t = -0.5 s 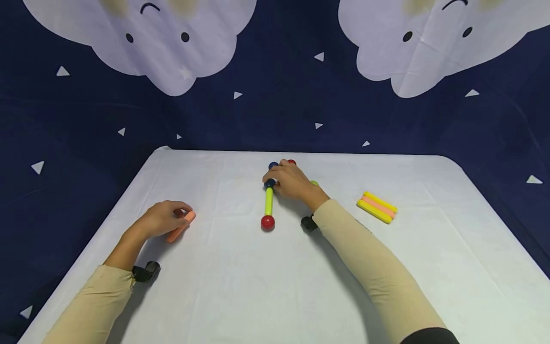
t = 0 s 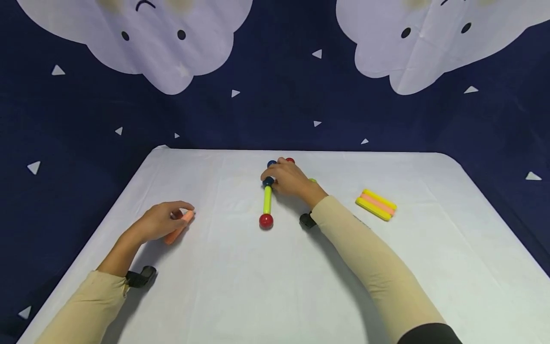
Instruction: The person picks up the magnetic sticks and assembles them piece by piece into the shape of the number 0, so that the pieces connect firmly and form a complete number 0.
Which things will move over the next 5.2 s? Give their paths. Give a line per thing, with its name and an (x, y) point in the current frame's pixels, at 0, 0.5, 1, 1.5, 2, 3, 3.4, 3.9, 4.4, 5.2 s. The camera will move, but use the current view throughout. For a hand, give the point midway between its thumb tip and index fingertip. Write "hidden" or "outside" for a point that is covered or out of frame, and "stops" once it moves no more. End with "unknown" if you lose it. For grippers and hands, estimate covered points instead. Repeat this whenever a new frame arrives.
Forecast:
pink magnetic stick: (180, 227) (221, 232) (246, 242) (263, 246) stops
left hand: (192, 217) (229, 218) (253, 229) (265, 234) (265, 233) (256, 222) (261, 218) (266, 219) stops
right hand: (268, 182) (266, 182) (267, 181) (267, 180) (266, 181) (285, 175) (310, 171) (314, 171) (313, 171) (343, 182)

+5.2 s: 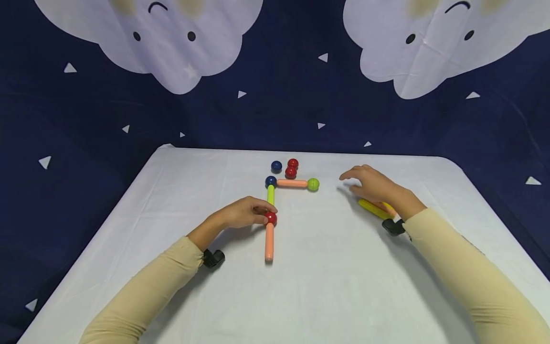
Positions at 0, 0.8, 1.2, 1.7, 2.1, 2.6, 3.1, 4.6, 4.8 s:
red magnetic ball: (290, 173) (290, 173) (290, 173) (290, 173) (290, 173) (290, 172) (292, 169) (295, 240) (290, 247)
right hand: (346, 184) (368, 205) (346, 198) (305, 172) (293, 168) (292, 172) (291, 168) (294, 242) (288, 249)

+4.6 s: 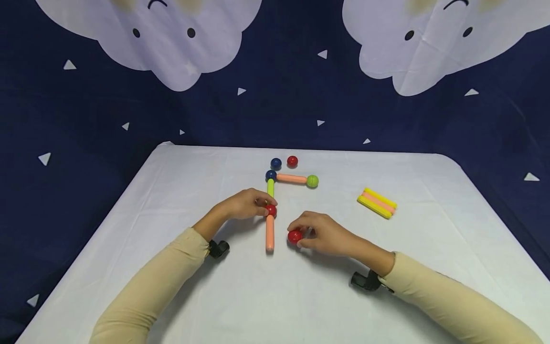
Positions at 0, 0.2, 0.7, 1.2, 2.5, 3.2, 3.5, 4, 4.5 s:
red magnetic ball: (295, 237) (290, 243) (277, 261) (270, 257) stops
right hand: (294, 238) (288, 246) (275, 262) (270, 262) (301, 194) (308, 184) (310, 186) (330, 191) (332, 186)

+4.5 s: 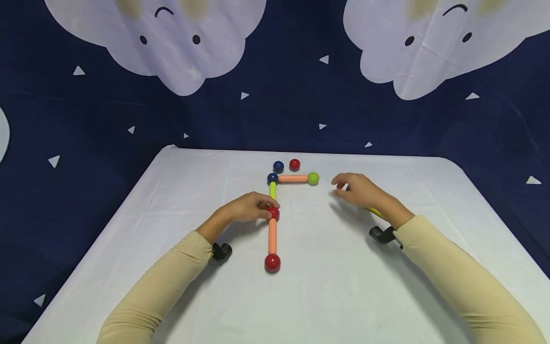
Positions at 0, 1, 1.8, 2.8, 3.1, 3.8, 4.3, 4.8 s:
yellow magnetic stick: (376, 212) (369, 208) (358, 227) (318, 247) (308, 254) (298, 261) (299, 256) (298, 256)
right hand: (334, 189) (367, 206) (354, 224) (312, 247) (302, 255) (291, 263) (292, 257) (291, 257)

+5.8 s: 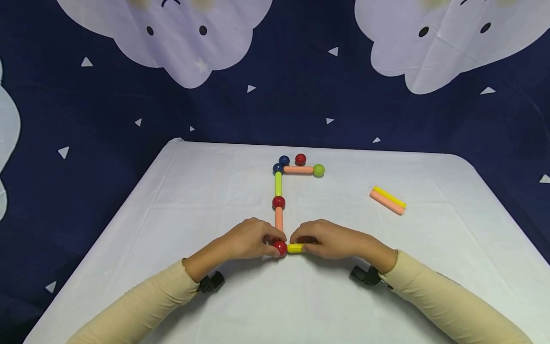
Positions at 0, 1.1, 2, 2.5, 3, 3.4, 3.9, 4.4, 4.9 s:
red magnetic ball: (301, 160) (301, 160) (300, 160) (302, 161) (310, 150) (323, 157) (340, 214) (343, 244) (339, 248)
right hand: (296, 249) (308, 175) (301, 157) (302, 158) (308, 149) (322, 160) (340, 217) (344, 244) (339, 250)

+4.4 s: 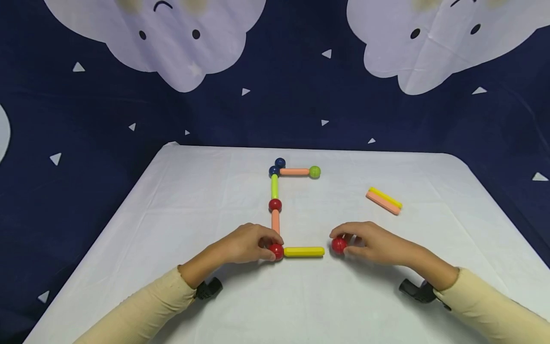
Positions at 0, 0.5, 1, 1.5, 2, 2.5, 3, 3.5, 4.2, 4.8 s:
pink magnetic stick: (382, 204) (382, 204) (382, 204) (382, 204) hidden hidden hidden (379, 201) (375, 208) (372, 209)
right hand: (340, 246) (335, 251) (331, 254) (331, 244) (328, 202) (325, 194) (344, 195) (378, 198) (373, 208) (371, 207)

